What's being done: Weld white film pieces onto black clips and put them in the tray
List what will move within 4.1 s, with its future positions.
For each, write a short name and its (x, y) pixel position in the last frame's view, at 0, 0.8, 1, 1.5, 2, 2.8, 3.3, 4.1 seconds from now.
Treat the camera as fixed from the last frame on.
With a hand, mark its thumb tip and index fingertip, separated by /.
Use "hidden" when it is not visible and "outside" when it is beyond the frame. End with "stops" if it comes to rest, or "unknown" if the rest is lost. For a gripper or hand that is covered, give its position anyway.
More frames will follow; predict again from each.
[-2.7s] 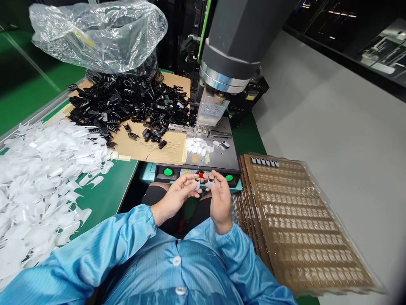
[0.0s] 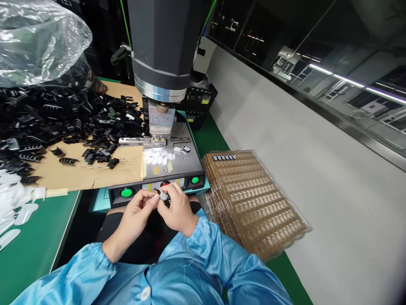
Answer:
black clip with white film: (163, 196) (242, 155) stops
black clip with white film: (166, 191) (217, 166) (224, 162) (238, 155) stops
left hand: (158, 196)/(156, 196) (152, 192)/(150, 197) (153, 191)/(151, 196) (156, 192)/(152, 201) (155, 194)/(152, 201) (156, 196)/(153, 202) (158, 195)/(154, 203) (164, 200)/(161, 205)
right hand: (161, 200)/(160, 191) (241, 158)/(243, 157) (240, 158)/(242, 157) (243, 159)/(246, 155) (241, 158)/(244, 157) (241, 157)/(243, 155) (255, 155)/(255, 155) (197, 163)/(194, 157)

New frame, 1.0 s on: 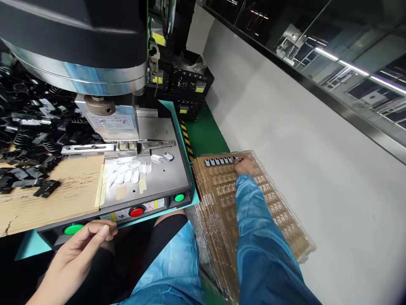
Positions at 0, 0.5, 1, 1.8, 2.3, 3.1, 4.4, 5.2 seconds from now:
black clip with white film: (216, 170) (235, 158) stops
left hand: (108, 229)/(110, 230) (113, 229)/(112, 236) (113, 230)/(113, 236) (116, 231)/(114, 237) (117, 232)/(115, 238) (120, 247)/(119, 250) (139, 194)/(133, 184) (120, 158)/(126, 154)
right hand: (236, 161)/(239, 159) (240, 161)/(244, 157) (238, 160)/(241, 158) (237, 159)/(240, 156) (255, 157)/(254, 157) (179, 177)/(176, 169) (152, 168)/(152, 164) (162, 157)/(159, 154)

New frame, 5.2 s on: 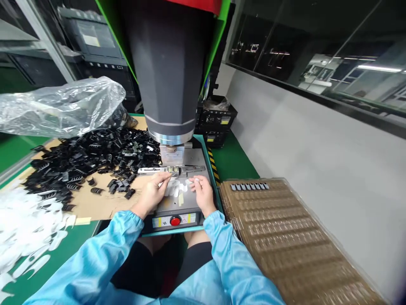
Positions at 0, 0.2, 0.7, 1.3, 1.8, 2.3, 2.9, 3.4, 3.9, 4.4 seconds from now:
white film piece: (191, 180) (185, 172) hidden hidden hidden hidden hidden hidden hidden hidden
black comb clip: hidden hidden hidden (108, 181) (110, 183) (136, 192) (138, 198) (141, 195) (150, 184) (171, 169)
black comb clip: hidden hidden (132, 191) (132, 191) (136, 194) (146, 197) (151, 197) (161, 200) (174, 184) (176, 169)
left hand: (170, 179)/(173, 177) (168, 173)/(172, 173) (169, 177)/(175, 169) (110, 184)/(111, 179) (111, 187)/(111, 186) (131, 194)/(133, 193) (130, 197)/(139, 194) (143, 198)/(145, 197) (149, 189)/(151, 185) (172, 171)/(173, 168)
right hand: (197, 180)/(194, 178) (190, 175)/(186, 173) (179, 174)/(174, 168) (142, 190)/(135, 183) (136, 197)/(135, 195) (147, 198)/(141, 198) (153, 200)/(148, 195) (162, 203)/(158, 200) (177, 188)/(172, 183) (177, 171)/(176, 166)

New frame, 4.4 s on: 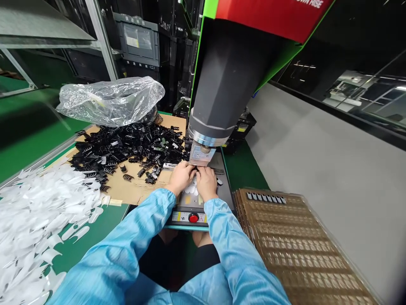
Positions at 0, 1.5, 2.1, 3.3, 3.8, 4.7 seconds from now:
black comb clip: (193, 169) hidden hidden (195, 167) (190, 203) (187, 214)
black comb clip: (197, 170) hidden hidden (201, 168) (197, 203) (203, 215)
left hand: (194, 171)/(195, 169) (157, 212)/(170, 197) (158, 212)/(169, 197) (195, 169)/(196, 166) (190, 209)/(189, 201) (187, 213)/(190, 207)
right hand: (198, 172)/(197, 168) (228, 221)/(226, 206) (227, 220)/(226, 206) (198, 169)/(199, 168) (194, 208)/(197, 198) (204, 216)/(203, 207)

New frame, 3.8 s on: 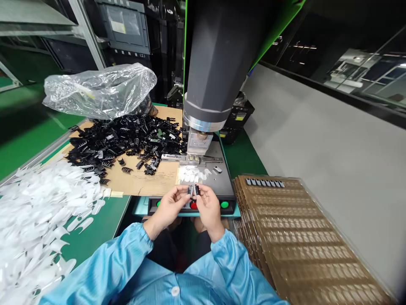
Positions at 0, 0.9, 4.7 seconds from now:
black comb clip: (190, 190) (188, 201) (282, 181)
black comb clip: (197, 190) (204, 201) hidden
left hand: (191, 195)/(189, 189) (188, 200)/(191, 194) (137, 177)/(133, 178)
right hand: (195, 195)/(197, 185) (204, 201)/(204, 193) (279, 176)/(280, 172)

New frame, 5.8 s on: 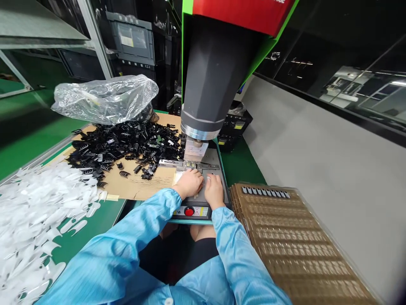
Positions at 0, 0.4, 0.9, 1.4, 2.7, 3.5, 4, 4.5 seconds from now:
white film piece: hidden (206, 175) (193, 164) hidden hidden hidden hidden hidden
black comb clip: hidden hidden hidden hidden (151, 175) (156, 176) (192, 164) (192, 164)
left hand: (203, 185)/(201, 183) (188, 171)/(189, 171) (190, 170)/(190, 166) (191, 172)/(190, 170) (142, 182)/(146, 178) (149, 184)/(158, 178) (153, 184)/(154, 182) (153, 183)/(155, 181)
right hand: (209, 179)/(206, 176) (209, 176)/(206, 173) (194, 172)/(190, 163) (194, 174)/(190, 164) (159, 175)/(154, 177) (159, 179)/(157, 175) (195, 168)/(192, 162) (193, 169)/(192, 163)

